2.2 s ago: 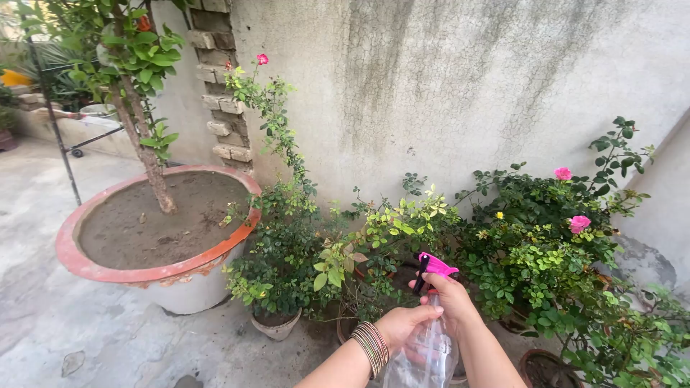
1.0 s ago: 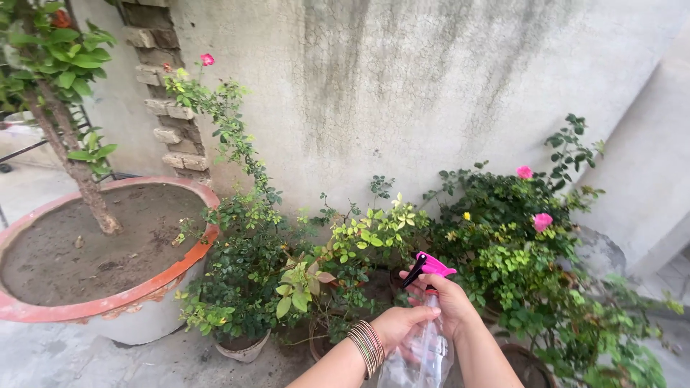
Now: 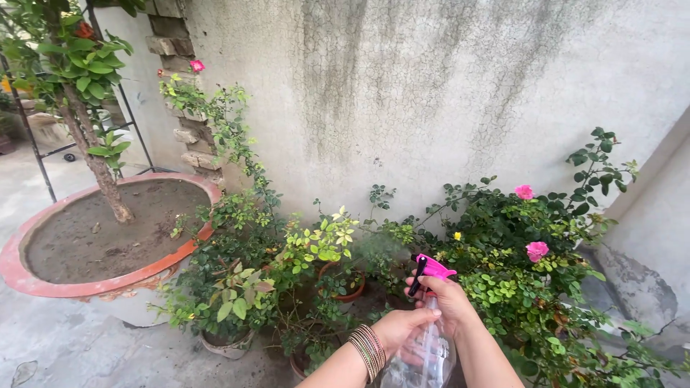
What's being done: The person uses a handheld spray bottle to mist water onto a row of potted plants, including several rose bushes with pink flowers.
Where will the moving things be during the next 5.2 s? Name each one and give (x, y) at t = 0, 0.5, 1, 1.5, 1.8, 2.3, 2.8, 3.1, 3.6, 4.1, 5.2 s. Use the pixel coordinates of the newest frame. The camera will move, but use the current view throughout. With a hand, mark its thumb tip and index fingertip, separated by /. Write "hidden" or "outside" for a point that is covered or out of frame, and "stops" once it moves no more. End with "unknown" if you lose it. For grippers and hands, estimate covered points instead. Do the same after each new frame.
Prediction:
clear spray bottle with pink nozzle: (426, 338) (455, 350) (466, 358) (454, 355) (439, 350) (439, 353) (449, 363) (444, 372) outside outside outside
left hand: (435, 312)/(439, 327) (467, 324)/(469, 339) (480, 332)/(481, 346) (468, 327)/(468, 343) (450, 322)/(453, 338) (452, 324)/(453, 337) (458, 336)/(463, 350) (456, 344)/(461, 359) (440, 364)/(448, 382) outside outside
right hand: (422, 278)/(414, 272) (456, 288)/(442, 282) (467, 295)/(455, 290) (451, 291)/(443, 285) (436, 287)/(425, 282) (435, 288)/(428, 284) (445, 299)/(433, 292) (440, 307)/(435, 301) (429, 325)/(421, 319) (431, 346)/(421, 340) (456, 380)/(450, 374)

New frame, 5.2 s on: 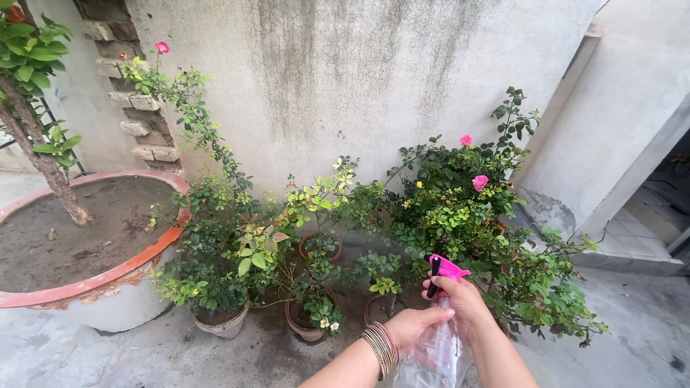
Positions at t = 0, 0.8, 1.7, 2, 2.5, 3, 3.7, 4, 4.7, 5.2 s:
clear spray bottle with pink nozzle: (437, 338) (485, 314) (537, 318) (543, 323) (543, 317) (508, 284) (477, 256) (465, 248) (474, 252) (514, 273)
left hand: (449, 312)/(452, 327) (497, 288)/(499, 301) (550, 294)/(545, 307) (559, 299)/(553, 310) (557, 292)/(556, 305) (520, 262)/(522, 278) (486, 234)/(488, 249) (471, 226)/(475, 241) (483, 231)/(485, 247) (528, 252)/(529, 268)
right hand: (436, 279)/(431, 277) (478, 260)/(471, 257) (532, 263)/(519, 261) (537, 268)/(525, 268) (540, 262)/(528, 260) (504, 238)/(498, 238) (472, 216)/(466, 217) (461, 206)/(452, 208) (473, 211)/(467, 214) (514, 233)/(506, 234)

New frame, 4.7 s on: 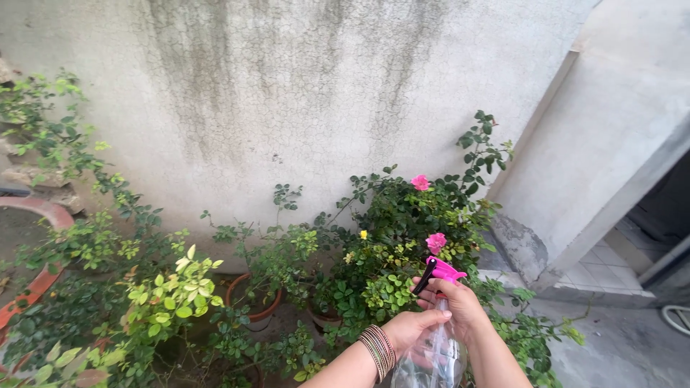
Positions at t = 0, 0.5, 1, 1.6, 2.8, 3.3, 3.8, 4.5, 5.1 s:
clear spray bottle with pink nozzle: (434, 338) (485, 370) (533, 381) (548, 384) outside outside outside outside outside
left hand: (446, 313)/(448, 329) (503, 349)/(504, 363) (548, 351)/(550, 367) (559, 351)/(560, 361) outside outside outside outside outside
right hand: (434, 279)/(428, 280) (487, 308)/(476, 306) (531, 310)/(516, 304) (546, 315)/(528, 309) (532, 364)/(516, 361) outside outside outside outside/(658, 381)

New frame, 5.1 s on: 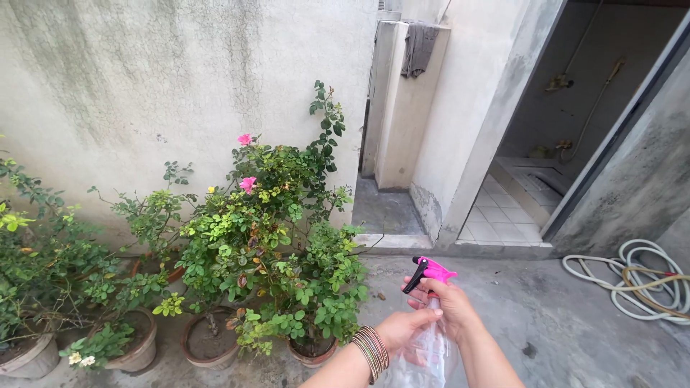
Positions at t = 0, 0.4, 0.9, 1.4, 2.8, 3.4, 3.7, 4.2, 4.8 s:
clear spray bottle with pink nozzle: (426, 338) (428, 332) (419, 314) (404, 291) (394, 251) (408, 245) (408, 243) (403, 244) (377, 244)
left hand: (437, 312)/(442, 326) (439, 306)/(442, 320) (427, 292)/(432, 307) (411, 267)/(415, 283) (399, 230)/(404, 243) (414, 226)/(415, 240) (413, 224)/(417, 239) (407, 224)/(411, 238) (380, 223)/(384, 236)
right hand: (426, 278)/(419, 276) (427, 274)/(419, 273) (416, 266)/(409, 264) (402, 246)/(398, 247) (388, 207)/(381, 210) (399, 201)/(397, 209) (400, 199)/(394, 204) (391, 202)/(388, 208) (363, 203)/(358, 207)

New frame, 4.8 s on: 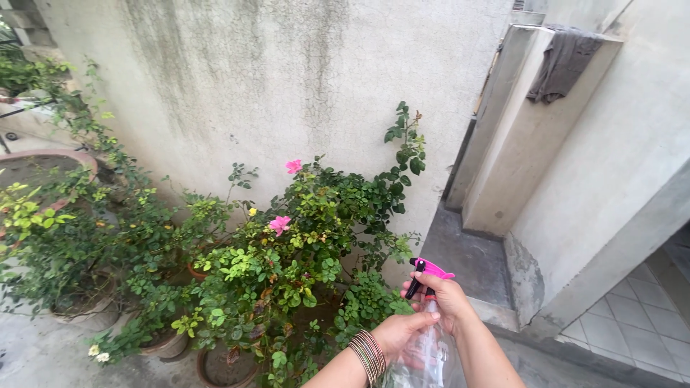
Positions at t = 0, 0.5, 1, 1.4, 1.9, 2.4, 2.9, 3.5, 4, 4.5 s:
clear spray bottle with pink nozzle: (424, 339) (410, 335) (408, 337) (407, 341) (401, 340) (392, 339) (390, 345) (379, 357) outside outside
left hand: (434, 315)/(438, 330) (419, 309)/(424, 323) (416, 310)/(423, 328) (416, 315)/(422, 331) (410, 312)/(416, 331) (400, 312)/(407, 331) (400, 317)/(406, 338) (393, 326)/(403, 341) (401, 372)/(412, 384) outside
right hand: (420, 273)/(413, 275) (405, 270)/(396, 268) (404, 270)/(395, 272) (403, 275)/(398, 281) (397, 272)/(389, 273) (389, 271)/(380, 272) (394, 273)/(387, 278) (390, 279)/(383, 281) (398, 313)/(388, 311) (439, 374)/(431, 374)

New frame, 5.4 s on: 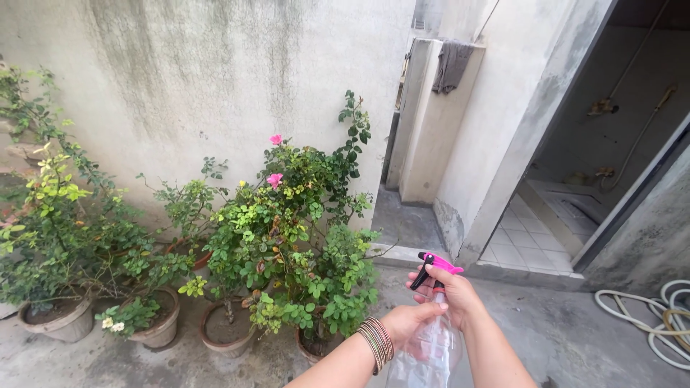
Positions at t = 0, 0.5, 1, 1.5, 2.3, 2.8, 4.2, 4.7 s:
clear spray bottle with pink nozzle: (429, 334) (390, 314) (330, 304) (297, 303) (288, 284) (301, 270) (225, 258) (243, 264)
left hand: (443, 305)/(444, 320) (400, 286)/(407, 300) (338, 274)/(348, 292) (304, 270)/(315, 288) (293, 253)/(304, 270) (306, 242)/(315, 257) (232, 232)/(243, 250) (247, 238)/(260, 256)
right hand: (431, 265)/(422, 267) (390, 250)/(387, 254) (333, 241)/(328, 244) (303, 240)/(299, 243) (287, 224)/(282, 228) (297, 216)/(294, 220) (235, 208)/(232, 210) (258, 214)/(256, 217)

